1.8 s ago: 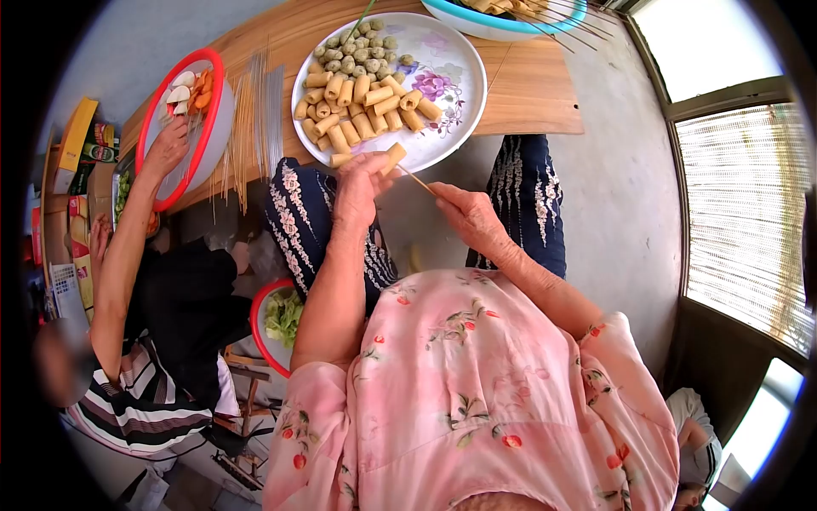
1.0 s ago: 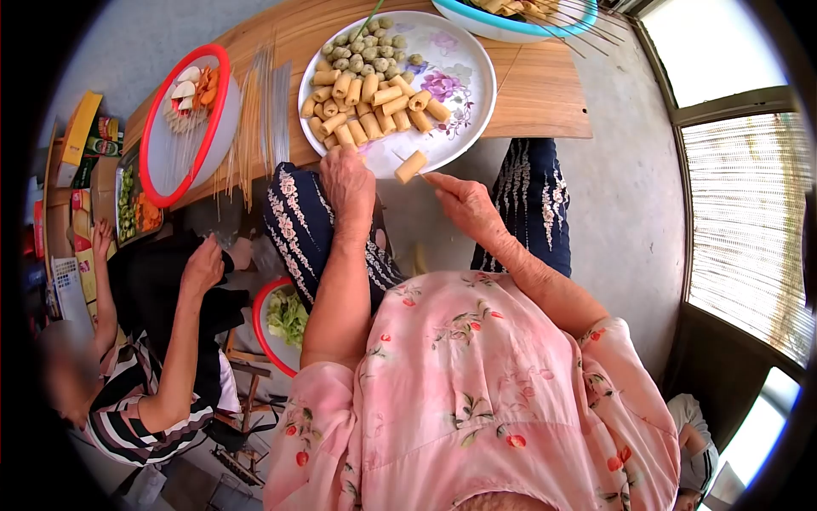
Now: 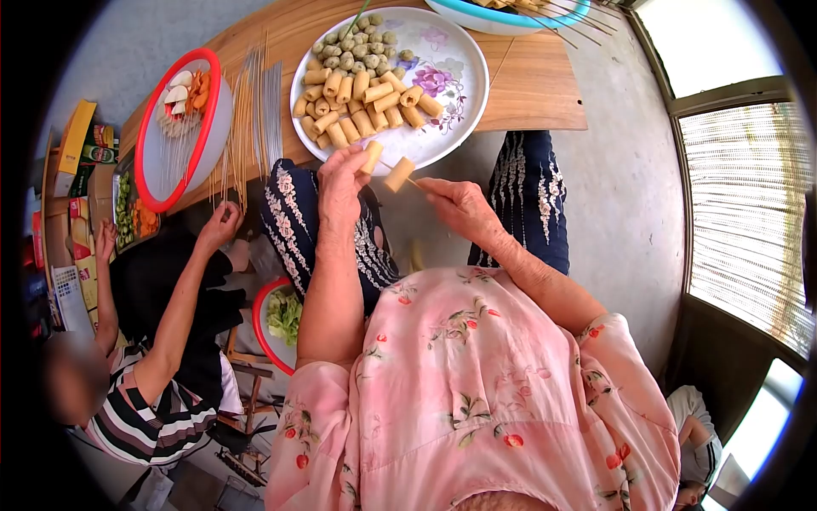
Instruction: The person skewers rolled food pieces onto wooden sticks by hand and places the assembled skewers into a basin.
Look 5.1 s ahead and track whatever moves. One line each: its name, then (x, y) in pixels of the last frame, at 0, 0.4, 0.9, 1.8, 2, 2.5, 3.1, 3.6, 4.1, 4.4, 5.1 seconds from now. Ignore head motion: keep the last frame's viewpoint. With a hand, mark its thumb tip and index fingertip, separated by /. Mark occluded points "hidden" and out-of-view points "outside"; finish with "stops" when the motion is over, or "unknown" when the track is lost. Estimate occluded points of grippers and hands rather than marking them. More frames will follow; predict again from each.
wooden skewer: (423, 189) (422, 189) (424, 186) (426, 184) (428, 185) (425, 188) (421, 184) (428, 185) (434, 183) (438, 182) (431, 186)
tan food roll: (400, 174) (398, 172) (404, 173) (409, 171) (407, 169) (404, 173) (403, 170) (410, 174) (417, 172) (422, 170) (415, 174)
tan food roll: (370, 157) (377, 158) (392, 163) (396, 163) (396, 161) (391, 164) (390, 160) (399, 165) (406, 163) (409, 161) (402, 166)
tan food roll: hidden hidden (348, 129) (349, 133) (357, 137) (369, 149) (378, 153) (389, 155) (395, 154) (399, 152) (388, 161)
tan food roll: hidden hidden hidden hidden hidden hidden (350, 132) (350, 132) (350, 132) (350, 132) (366, 141)
left hand: (364, 152)/(362, 148) (369, 154)/(366, 146) (390, 160)/(382, 148) (351, 142)/(350, 140) (357, 146)/(356, 139) (358, 146)/(363, 144) (371, 152)/(378, 148) (384, 158)/(392, 158) (351, 137)/(346, 140) (358, 141)/(349, 147) (357, 145)/(359, 140)
right hand: (431, 198)/(421, 184) (431, 197)/(421, 183) (428, 191)/(417, 176) (433, 193)/(423, 177) (433, 190)/(423, 174) (430, 193)/(418, 174) (427, 190)/(420, 180) (421, 184)/(419, 183) (429, 184)/(426, 184) stops

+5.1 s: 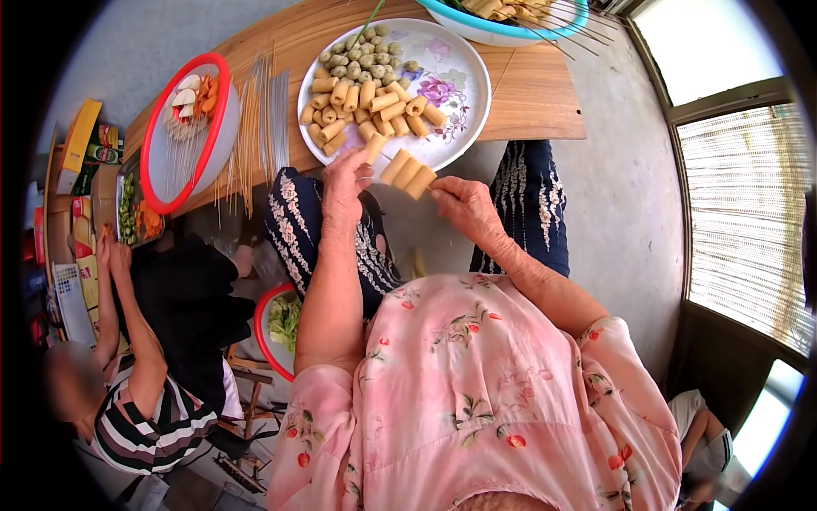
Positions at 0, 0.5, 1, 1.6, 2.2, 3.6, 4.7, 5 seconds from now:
wooden skewer: (435, 193) (432, 191) (429, 192) (431, 172) (533, 24) (545, 6) hidden hidden
tan food roll: (420, 181) (417, 181) (411, 180) (395, 159) outside (510, 5) hidden hidden
tan food roll: (407, 174) (405, 173) (398, 171) (380, 152) outside (499, 3) hidden hidden
tan food roll: (394, 167) (392, 166) (387, 164) (367, 150) outside (487, 1) hidden hidden
tan food roll: (373, 148) (382, 157) (377, 154) (357, 140) outside outside hidden hidden
left hand: (363, 153)/(365, 148) (373, 160)/(376, 155) (375, 148)/(383, 146) (351, 139)/(358, 134) (366, 138)/(374, 140) (375, 147)/(378, 145) (269, 184)/(271, 188) (252, 182)/(255, 187)
right hand: (437, 195)/(432, 190) (434, 193)/(429, 189) (426, 193)/(421, 192) (469, 192)/(467, 184) (569, 56)/(566, 48) (557, 9)/(554, 9) (459, 207)/(455, 201) (459, 207)/(454, 201)

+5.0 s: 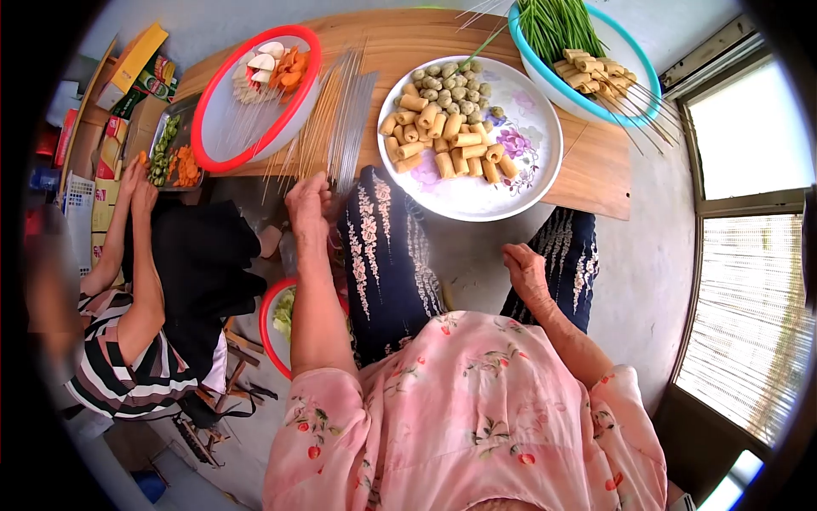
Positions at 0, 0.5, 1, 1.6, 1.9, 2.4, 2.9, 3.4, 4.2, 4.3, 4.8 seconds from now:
wooden skewer: (317, 147) (527, 210) (573, 194) (501, 215) (493, 219) (493, 224) (499, 223) (510, 225) stops
tan food roll: hidden (458, 167) (450, 161) (449, 171) (444, 172) (447, 174) (481, 193) (500, 196) (491, 198) (492, 197) (497, 201)
tan food roll: hidden hidden hidden hidden hidden hidden hidden hidden (459, 172) (463, 177) (479, 187)
left hand: (320, 173)/(321, 179) (476, 233)/(471, 235) (451, 167)/(439, 174) (441, 166)/(442, 169) (433, 167)/(436, 169) (438, 169)/(439, 169) (470, 184)/(469, 191) (462, 168)/(454, 167) (452, 170)/(452, 168) (457, 175)/(457, 174) (470, 176)/(468, 190)
right hand: (508, 256)/(505, 250) (563, 192)/(545, 183) (566, 212)/(560, 196) (517, 243)/(513, 224) (514, 250)/(509, 234) (513, 252)/(508, 235) (512, 247)/(507, 233) (520, 248)/(519, 235) stops

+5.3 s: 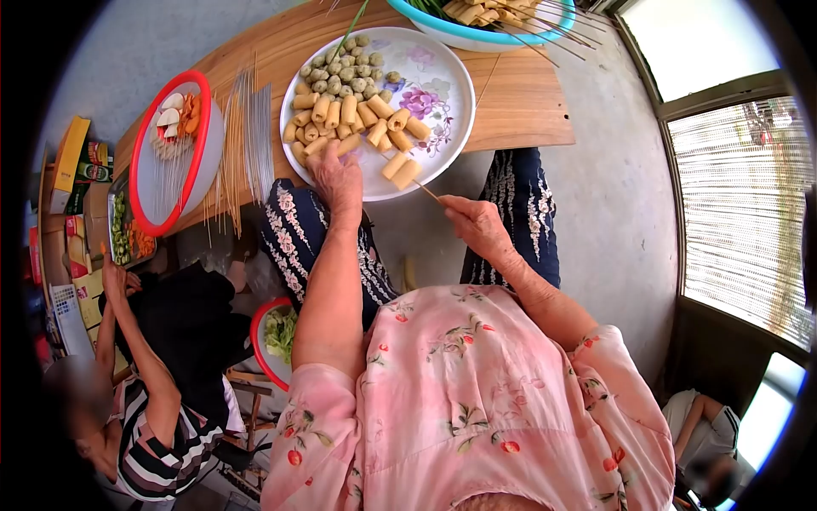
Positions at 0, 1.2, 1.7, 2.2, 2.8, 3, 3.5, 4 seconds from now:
tan food roll: (394, 165) (381, 167) (382, 169) (377, 165) (383, 173) (393, 165) (407, 162) (396, 171)
tan food roll: (347, 144) (359, 152) (365, 155) (366, 157) (374, 161) (382, 155) (397, 153) (383, 162)
tan food roll: hidden hidden hidden hidden hidden (380, 131) (373, 134) (364, 149)
left hand: (350, 157)/(338, 150) (356, 155)/(357, 152) (363, 161)/(364, 161) (361, 148)/(368, 149) (371, 154)/(375, 154) (367, 141)/(370, 143) (373, 137)/(372, 135) (355, 146)/(362, 146)
right hand: (449, 215)/(444, 202) (443, 216)/(435, 203) (443, 216)/(435, 203) (438, 215)/(431, 202) (434, 215)/(426, 205) (442, 212)/(434, 202) (452, 211)/(446, 203) (445, 214)/(439, 207)

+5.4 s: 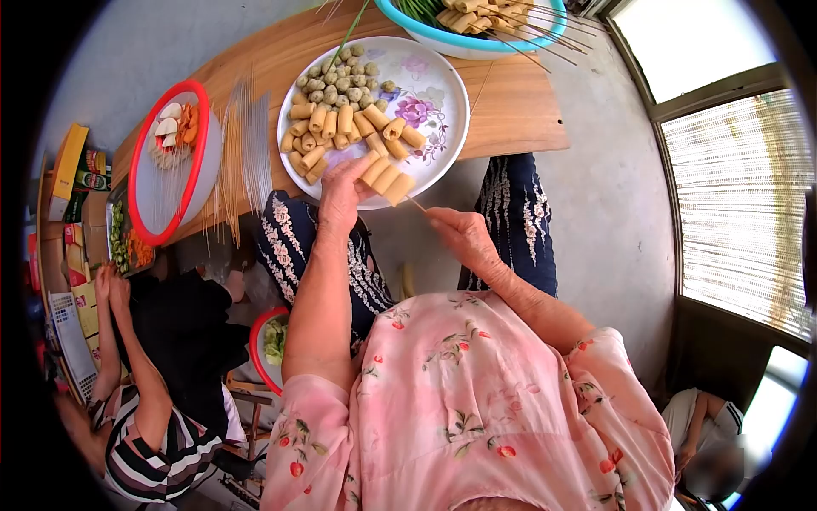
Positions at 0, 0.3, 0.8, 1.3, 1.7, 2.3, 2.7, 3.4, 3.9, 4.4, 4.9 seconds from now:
wooden skewer: (420, 207) (416, 204) (418, 191) (490, 74) outside outside hidden hidden hidden hidden hidden
tan food roll: (398, 189) (398, 190) (380, 170) (435, 43) outside hidden hidden hidden hidden hidden hidden
tan food roll: (386, 179) (386, 180) (364, 163) (412, 34) outside hidden hidden hidden hidden hidden hidden
tan food roll: (375, 171) (376, 172) (349, 156) (395, 26) outside hidden hidden hidden hidden hidden hidden
tan food roll: (366, 162) (369, 164) (337, 147) (381, 20) outside hidden hidden hidden hidden hidden hidden
wooden skewer: hidden hidden hidden hidden hidden hidden hidden hidden (241, 145) (352, 50) (451, 54)
left hand: (366, 155)/(372, 156) (367, 158)/(374, 159) (334, 141)/(338, 139) (327, 74)/(336, 80) (322, 53)/(326, 57) (318, 61)/(322, 63) (251, 95)/(256, 93) (245, 173)/(244, 175) (243, 174)/(244, 179) (304, 116)/(305, 118) (397, 120)/(384, 118)
right hand: (434, 223)/(429, 212) (433, 220)/(428, 210) (457, 218)/(453, 207) (542, 114)/(537, 102) (569, 10)/(565, 13) (535, 7)/(534, 12) outside (384, 107)/(377, 100) (370, 125)/(365, 120) (374, 60)/(380, 50) (460, 24)/(452, 26)

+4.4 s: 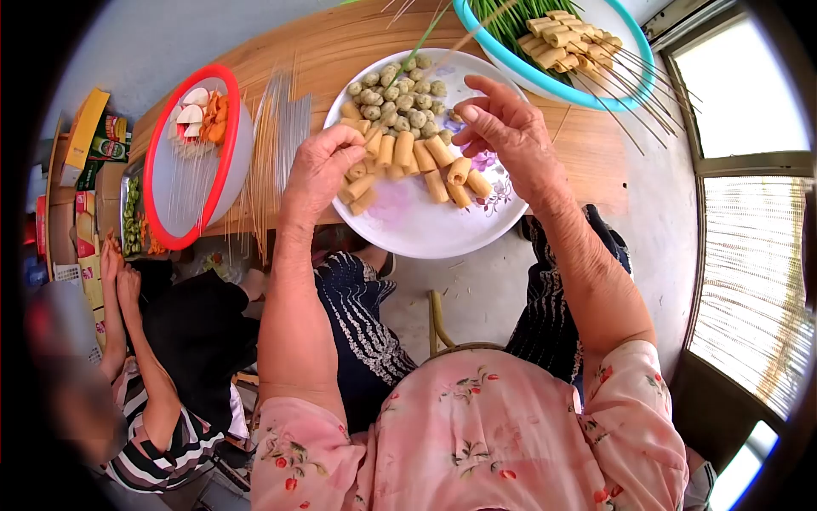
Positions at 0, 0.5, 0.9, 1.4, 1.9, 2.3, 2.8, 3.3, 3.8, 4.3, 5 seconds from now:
wooden skewer: (428, 74) (555, 119) (537, 159) (491, 170) (484, 176) (498, 190) (517, 155) (508, 158) (494, 184) (501, 185) (504, 170)
tan food roll: hidden (462, 165) (435, 103) (403, 80) (402, 85) (445, 103) (481, 79) (463, 93) (435, 117) (440, 112) (463, 101)
tan food roll: hidden hidden hidden hidden hidden hidden hidden (419, 96) (397, 84) (426, 99) (455, 86)
left hand: (359, 150)/(359, 151) (467, 169)/(450, 161) (429, 107)/(432, 99) (388, 74)/(392, 70) (392, 79)/(384, 72) (430, 95)/(420, 83) (465, 185)/(474, 178) (411, 91)/(415, 96) (384, 78)/(390, 83) (418, 90)/(426, 94) (431, 146)/(436, 136)
right hand: (464, 109)/(465, 86) (574, 85)/(561, 81) (522, 120)/(513, 111) (468, 151)/(460, 134) (463, 152)/(455, 142) (465, 137)/(465, 135) (494, 114)/(491, 103) (486, 132)/(480, 124) (465, 152)/(458, 146) (465, 143)/(464, 146) (478, 129)/(476, 130)

